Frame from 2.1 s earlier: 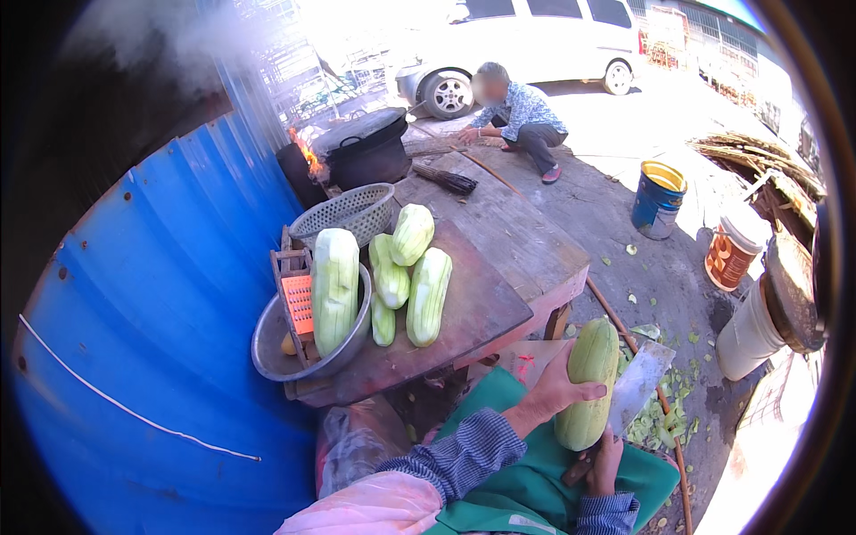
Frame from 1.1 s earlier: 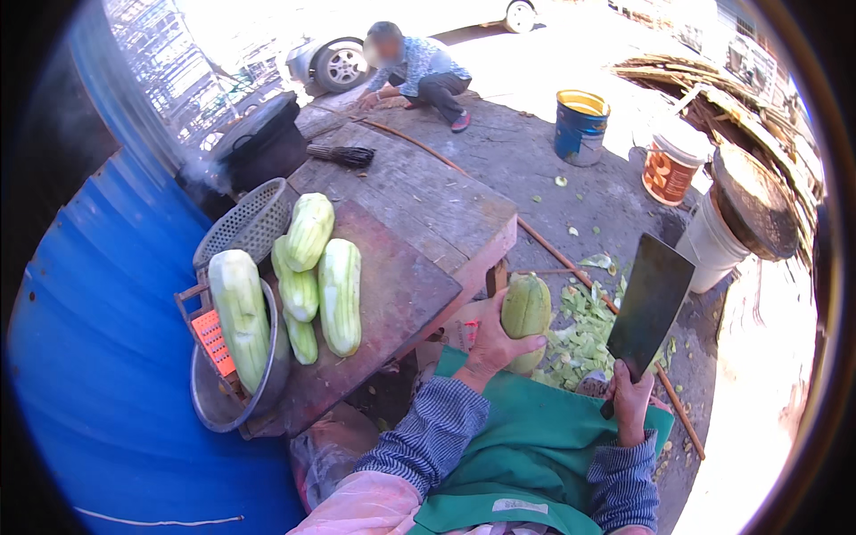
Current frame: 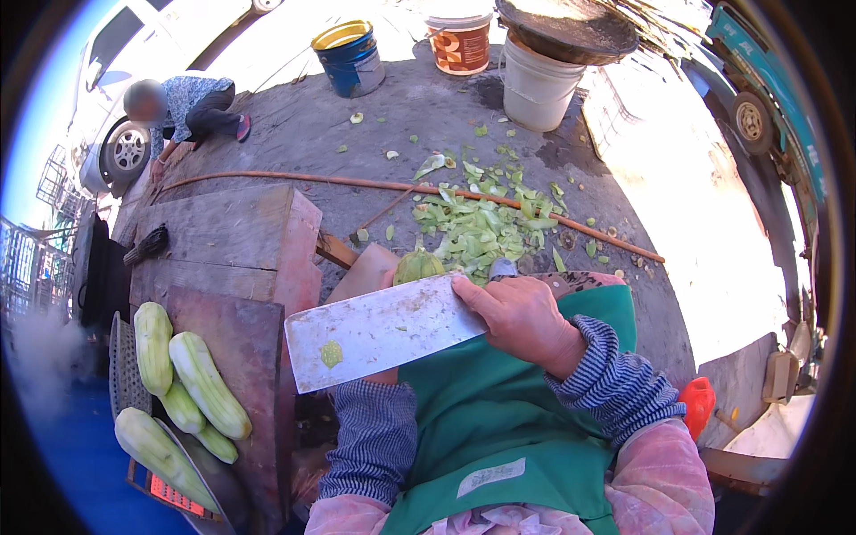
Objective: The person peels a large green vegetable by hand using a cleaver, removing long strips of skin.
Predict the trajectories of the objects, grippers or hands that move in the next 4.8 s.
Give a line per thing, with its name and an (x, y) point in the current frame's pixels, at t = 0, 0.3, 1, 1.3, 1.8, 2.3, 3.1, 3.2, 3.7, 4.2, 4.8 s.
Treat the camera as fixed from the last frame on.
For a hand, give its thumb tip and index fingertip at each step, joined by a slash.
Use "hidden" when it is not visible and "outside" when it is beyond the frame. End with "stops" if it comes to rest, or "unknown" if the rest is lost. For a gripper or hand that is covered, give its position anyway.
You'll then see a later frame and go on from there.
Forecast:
large green gourd: (419, 269) (437, 332) (431, 302) (474, 310) (468, 276) (347, 254) (403, 248) (407, 248) (408, 247) (422, 238) (376, 252)
steel cleaver: (388, 332) (421, 287) (485, 229) (474, 231) (511, 183) (508, 185) (406, 345) (406, 344) (408, 348) (532, 210) (513, 234)
left hand: (404, 314)/(407, 277) (449, 313)/(442, 283) (456, 329)/(435, 279) (515, 375)/(548, 337) (496, 307)/(430, 264) (319, 259)/(371, 240) (368, 241)/(422, 241) (382, 239)/(424, 240) (389, 240)/(425, 235) (402, 233)/(437, 220) (353, 258)/(401, 231)
right hand: (480, 310)/(457, 282) (499, 289)/(487, 265) (497, 271)/(495, 288) (512, 274)/(469, 290) (503, 254)/(496, 252) (501, 272)/(506, 284) (500, 333)/(472, 292) (499, 332)/(473, 291) (492, 325)/(471, 288) (538, 289)/(536, 278) (522, 307)/(519, 301)

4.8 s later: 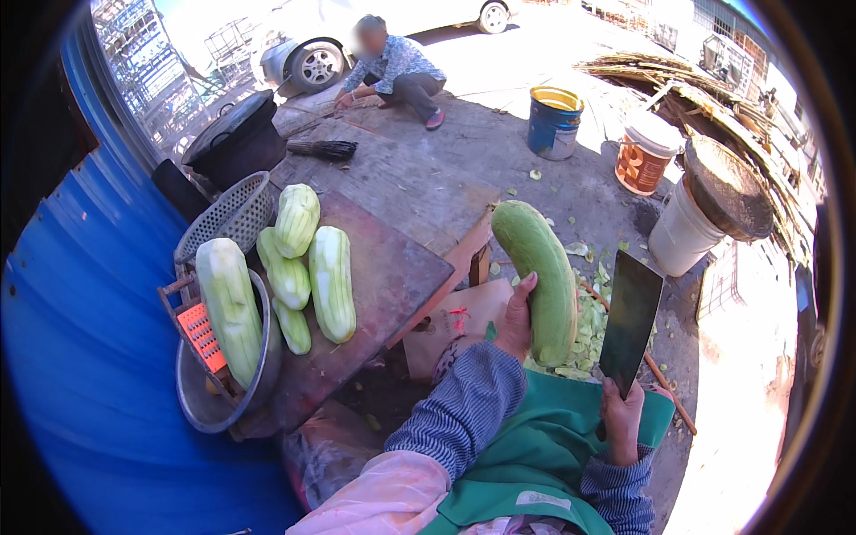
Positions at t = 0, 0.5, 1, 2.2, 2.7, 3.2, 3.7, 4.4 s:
large green gourd: (544, 278) (539, 277) (553, 295) (551, 295) (553, 299) (558, 283) (555, 288) (542, 308)
steel cleaver: (629, 325) (622, 332) (521, 382) (521, 370) (569, 323) (531, 348) (551, 337) (563, 319)
left hand: (532, 272)/(565, 276) (526, 264)/(555, 269) (538, 271)/(569, 280) (538, 274)/(565, 300) (543, 280)/(563, 287) (550, 288)/(575, 305) (545, 280)/(566, 292) (520, 282)/(550, 289)
right hand: (605, 381)/(604, 376) (601, 385)/(599, 378) (581, 417)/(588, 370) (582, 396)/(584, 359) (588, 385)/(598, 355) (584, 384)/(585, 343) (598, 372)/(604, 338) (602, 358)/(606, 329)

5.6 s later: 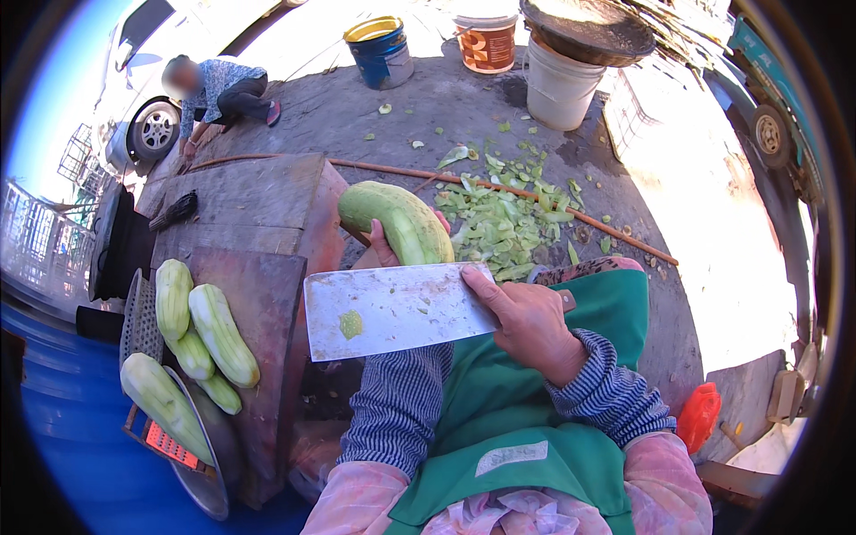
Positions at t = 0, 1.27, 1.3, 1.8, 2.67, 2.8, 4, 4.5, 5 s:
large green gourd: (404, 227) (406, 218) (415, 251) (405, 219) (416, 222) (424, 249) (440, 241) (452, 248) (424, 235)
steel cleaver: (403, 310) (408, 288) (445, 235) (426, 270) (422, 256) (434, 234) (484, 171) (475, 172) (449, 303)
left hand: (370, 225)/(412, 206) (377, 220)/(431, 214) (378, 221)/(431, 212) (379, 218)/(433, 216) (392, 243)/(433, 230) (391, 234)/(436, 221) (421, 233)/(463, 233) (449, 235)/(455, 226) (388, 219)/(430, 205)
right hand: (492, 313)/(464, 271) (510, 280)/(488, 244) (517, 271)/(498, 236) (504, 287)/(482, 246) (500, 266)/(475, 228) (506, 251)/(486, 217) (490, 222)/(484, 235) (492, 226)/(486, 220) (537, 328)/(512, 282)

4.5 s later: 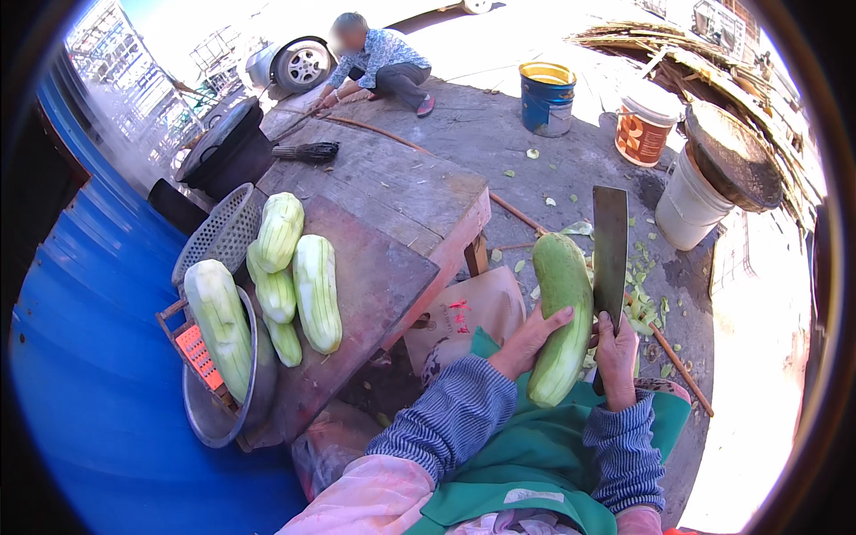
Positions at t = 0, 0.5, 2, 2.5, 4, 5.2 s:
large green gourd: (563, 318) (543, 294) (536, 308) (534, 313) (544, 315) (546, 323)
steel cleaver: (609, 261) (543, 366) (587, 311) (574, 308) (586, 291) (591, 257)
left hand: (570, 308)/(571, 299) (521, 266)/(559, 271) (513, 270)/(548, 267) (510, 270)/(547, 271) (534, 285)/(565, 293) (526, 293)/(565, 310)
right hand: (601, 314)/(598, 306) (597, 418)/(601, 372) (616, 372)/(623, 340) (609, 371)/(611, 335) (608, 352)/(610, 318) (618, 320)/(619, 291)

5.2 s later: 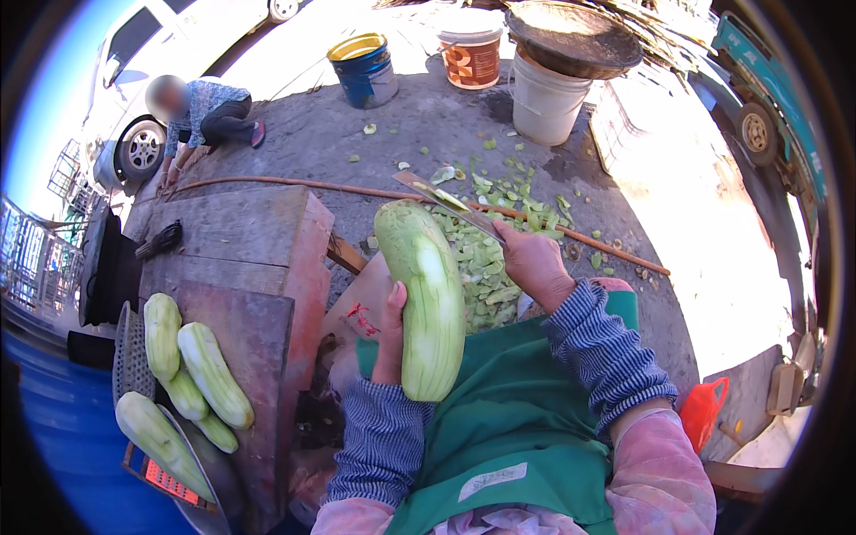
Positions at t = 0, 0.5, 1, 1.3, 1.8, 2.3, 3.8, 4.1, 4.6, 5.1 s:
large green gourd: (427, 297) (433, 293) (437, 311) (437, 302) (446, 310) (447, 310) (440, 303) (444, 313) stops
steel cleaver: (451, 206) (406, 308) (405, 280) (418, 292) (434, 241) (436, 226) (454, 203) (417, 275) (462, 182) (475, 196)
left hand: (387, 280)/(443, 273) (388, 272)/(439, 263) (401, 280)/(441, 270) (413, 283)/(449, 274) (408, 289)/(450, 281) (412, 289)/(452, 282) (426, 324)/(446, 287) (434, 334)/(448, 290) (443, 346)/(441, 283) (446, 365)/(436, 285)
right hand: (510, 253)/(498, 223) (491, 299)/(453, 270) (491, 279)/(456, 247) (505, 290)/(472, 260) (511, 261)/(489, 229) (512, 256)/(487, 223) (524, 247)/(499, 213) (512, 260)/(476, 230) (513, 251)/(498, 223) (537, 238)/(522, 213)

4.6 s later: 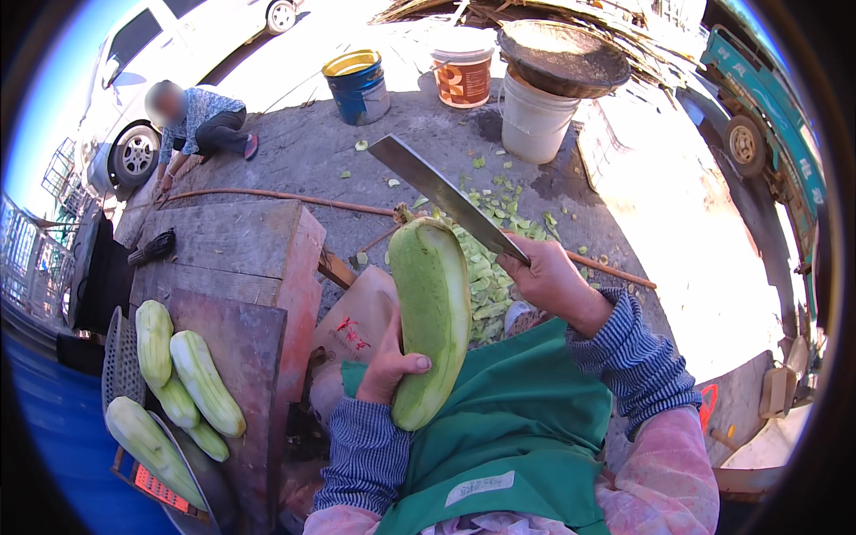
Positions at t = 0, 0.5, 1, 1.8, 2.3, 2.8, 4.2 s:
large green gourd: (432, 321) (431, 323) (420, 310) (409, 298) (403, 283) (402, 293) (415, 321)
steel cleaver: (448, 199) (460, 213) (444, 246) (414, 378) (416, 342) (401, 367) (426, 295)
left hand: (431, 358)/(427, 298) (433, 377)/(422, 300) (388, 296)/(426, 282) (364, 286)/(408, 265) (364, 295)/(391, 263) (357, 291)/(396, 264) (367, 293)/(414, 268)
right hand: (498, 265)/(483, 239) (521, 252)/(506, 228) (457, 304)/(454, 308) (500, 377)/(475, 344) (500, 342)/(481, 304) (498, 364)/(466, 330) (506, 331)/(485, 293)

